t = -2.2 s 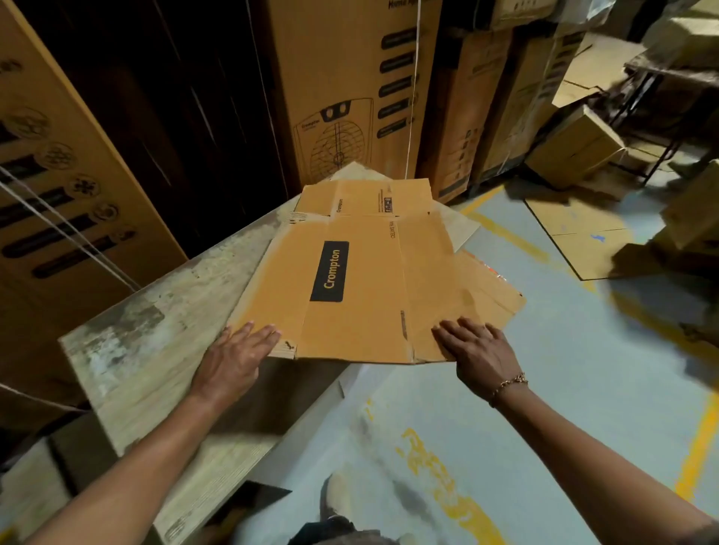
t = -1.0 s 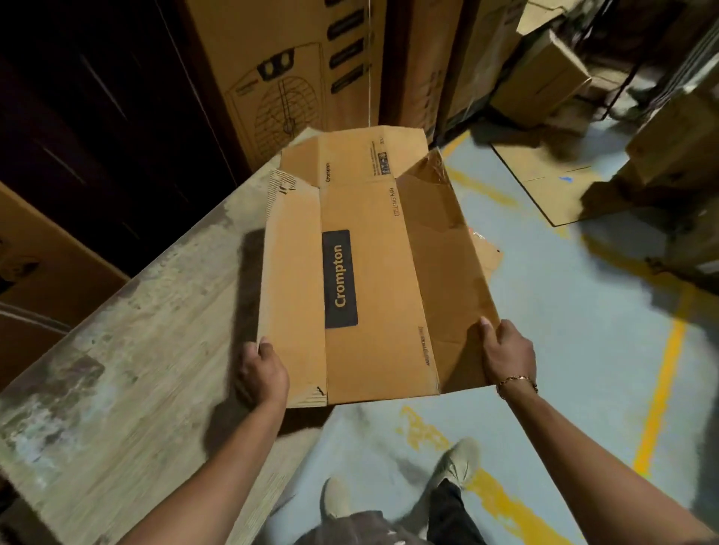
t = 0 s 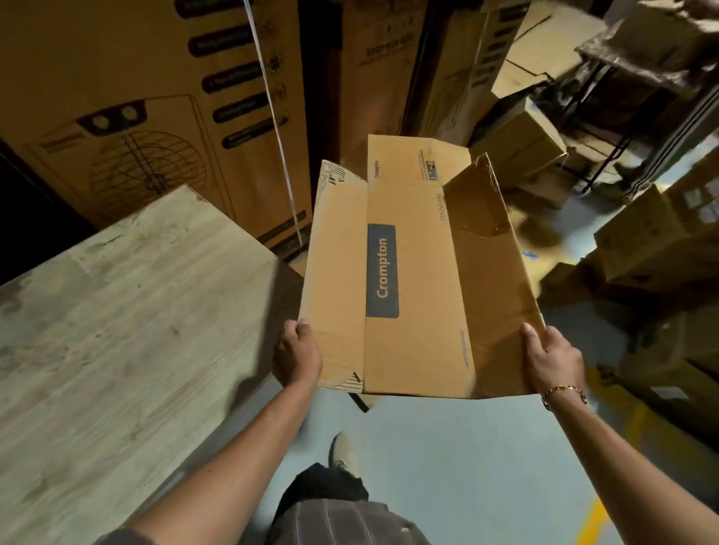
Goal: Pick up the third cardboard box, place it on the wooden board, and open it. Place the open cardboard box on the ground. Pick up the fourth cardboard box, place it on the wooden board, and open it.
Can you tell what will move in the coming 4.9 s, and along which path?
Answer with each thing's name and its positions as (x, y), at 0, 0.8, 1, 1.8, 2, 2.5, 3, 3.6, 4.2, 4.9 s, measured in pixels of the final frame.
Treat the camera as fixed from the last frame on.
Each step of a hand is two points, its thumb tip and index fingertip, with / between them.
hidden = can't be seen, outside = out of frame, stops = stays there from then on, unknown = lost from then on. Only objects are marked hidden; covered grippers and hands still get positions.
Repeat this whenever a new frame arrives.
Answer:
flattened Crompton cardboard box: (413, 270) (432, 265) (414, 284) (378, 322) (380, 328) stops
left hand: (299, 322)/(302, 331) (382, 342)/(383, 348) (377, 355)/(380, 358) (362, 385)/(360, 384) (364, 366)/(351, 369) (406, 330)/(382, 328) (345, 497)/(303, 490) unknown
right hand: (532, 324)/(542, 352) (494, 266)/(505, 279) (468, 281)/(480, 290) (424, 315)/(428, 318) (427, 315)/(432, 313) (457, 296)/(454, 286) (454, 350)/(414, 320) outside unknown

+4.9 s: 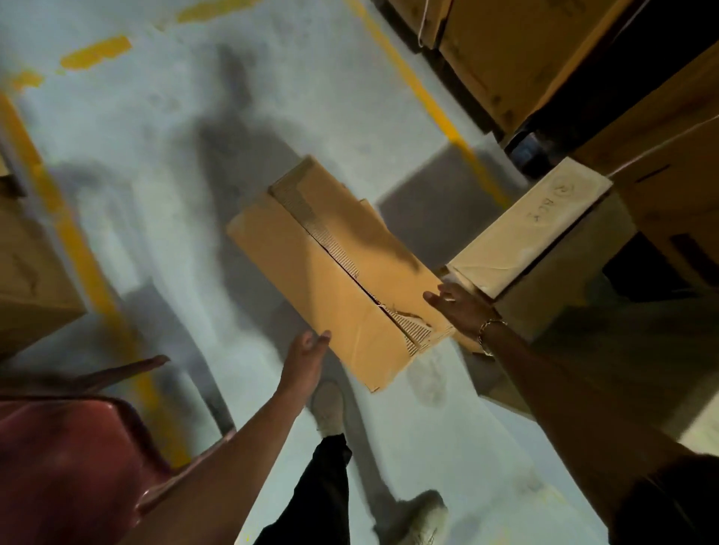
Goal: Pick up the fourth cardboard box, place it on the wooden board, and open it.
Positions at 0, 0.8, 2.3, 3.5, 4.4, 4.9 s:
plain cardboard box with torn tape strip: (337, 273) (339, 273) outside outside outside outside
left hand: (330, 334)/(322, 341) (329, 300)/(312, 302) unknown
right hand: (424, 294)/(434, 291) (385, 265)/(395, 261) unknown

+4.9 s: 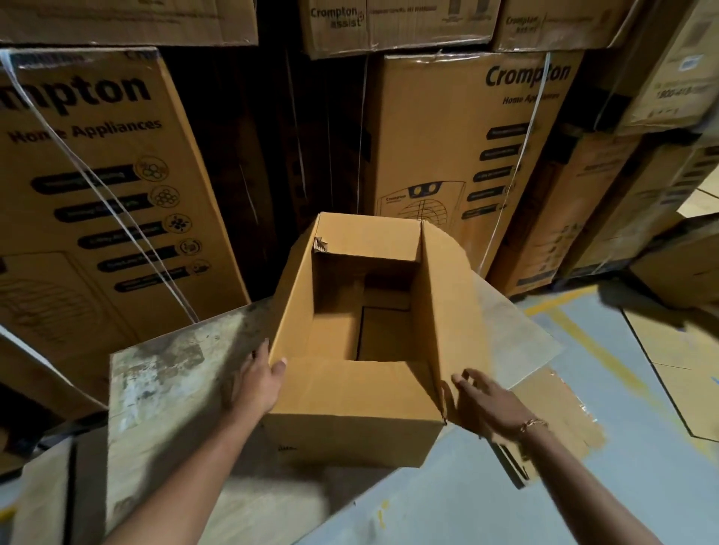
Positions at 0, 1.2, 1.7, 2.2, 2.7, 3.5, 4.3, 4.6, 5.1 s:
plain cardboard box with torn tape strip: (365, 337) (336, 334) (351, 332) (364, 322) (366, 311) (353, 335) (431, 297) (424, 297) (420, 288)
left hand: (282, 353)/(263, 334) (301, 434)/(306, 362) (304, 306)/(278, 275) (296, 306)/(285, 277) (293, 303)/(281, 277) (290, 355)/(270, 324) (378, 383)/(367, 394) (375, 331)/(370, 335) (365, 293)/(366, 313)
right hand: (454, 377)/(463, 374) (398, 446)/(427, 359) (384, 396)/(415, 331) (352, 270)/(370, 251) (392, 229)/(400, 225) (422, 397)/(443, 356) (390, 331)/(398, 289) (394, 337)/(386, 314) (478, 316)/(502, 285)

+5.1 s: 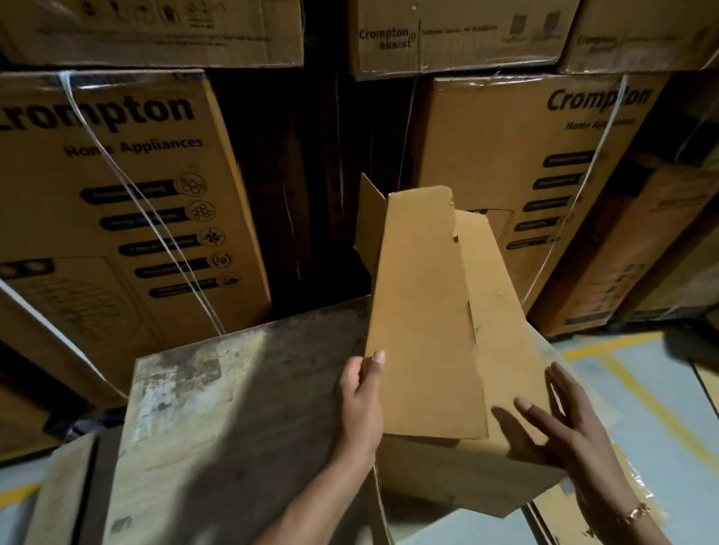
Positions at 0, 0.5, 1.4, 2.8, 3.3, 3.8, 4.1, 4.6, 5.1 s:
plain cardboard box with torn tape strip: (449, 348) (367, 394) (358, 397) (366, 398) (351, 383) (307, 335) (341, 355) (356, 344) (350, 368)
left hand: (384, 351)/(385, 369) (218, 544)/outside (350, 479)/(349, 396) (295, 453)/(259, 473) (293, 394)/(283, 454) (344, 353)/(343, 320) (431, 422)/(442, 382) (328, 456)/(337, 379) (256, 437)/(291, 401)
right hand: (518, 395)/(551, 354) (278, 496)/(293, 423) (371, 418)/(392, 398) (514, 357)/(504, 364) (458, 386)/(442, 349) (479, 418)/(472, 394) (565, 411)/(569, 394) (415, 452)/(416, 383) (410, 469)/(396, 431)

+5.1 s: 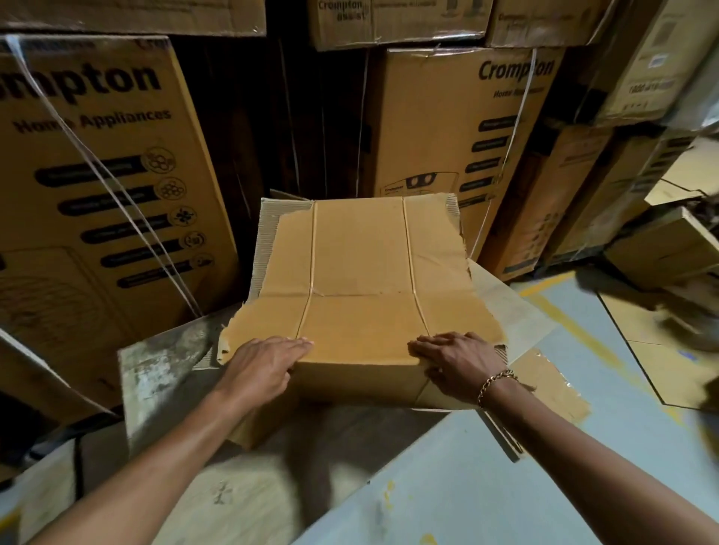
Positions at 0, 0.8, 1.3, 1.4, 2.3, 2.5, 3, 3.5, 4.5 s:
plain cardboard box with torn tape strip: (362, 298) (368, 275) (373, 369) (374, 370) (396, 377) (459, 350) (586, 326) (591, 340) (511, 354)
left hand: (288, 371)/(314, 335) (239, 403)/(273, 360) outside/(288, 523) outside/(275, 512) (344, 433)/(333, 451) (433, 405)/(426, 432) (595, 361)/(594, 386) (608, 335)/(604, 350) (554, 369)/(549, 379)
right hand: (424, 364)/(408, 340) (530, 352)/(503, 334) (512, 536)/(486, 504) (502, 524)/(496, 488) (544, 434)/(543, 421) (651, 428)/(644, 413) outside outside (627, 345)/(624, 342)

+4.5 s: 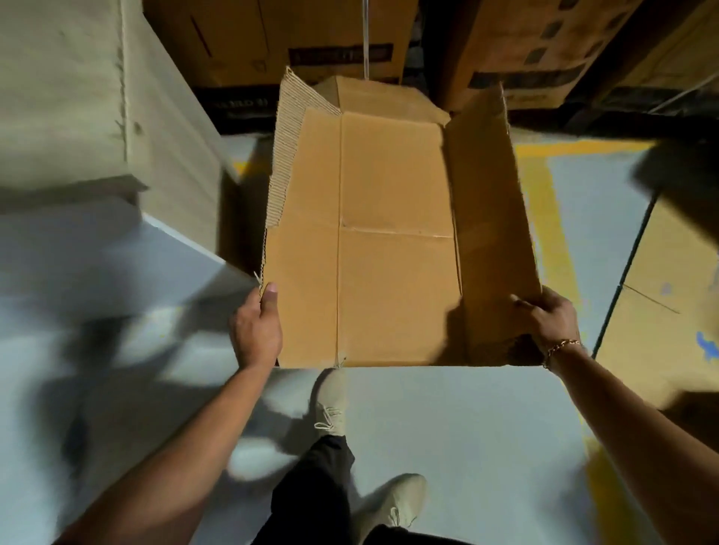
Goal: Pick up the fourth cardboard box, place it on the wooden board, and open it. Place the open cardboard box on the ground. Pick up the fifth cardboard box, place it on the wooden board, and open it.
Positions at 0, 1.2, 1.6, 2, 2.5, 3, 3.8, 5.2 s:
plain cardboard box with torn tape strip: (397, 234) (369, 243) (369, 243) (369, 243) (369, 243) hidden hidden hidden
left hand: (269, 284)/(274, 296) (312, 301)/(295, 288) (244, 313)/(213, 253) unknown
right hand: (510, 301)/(514, 293) (448, 317)/(470, 309) (479, 304)/(514, 259) unknown

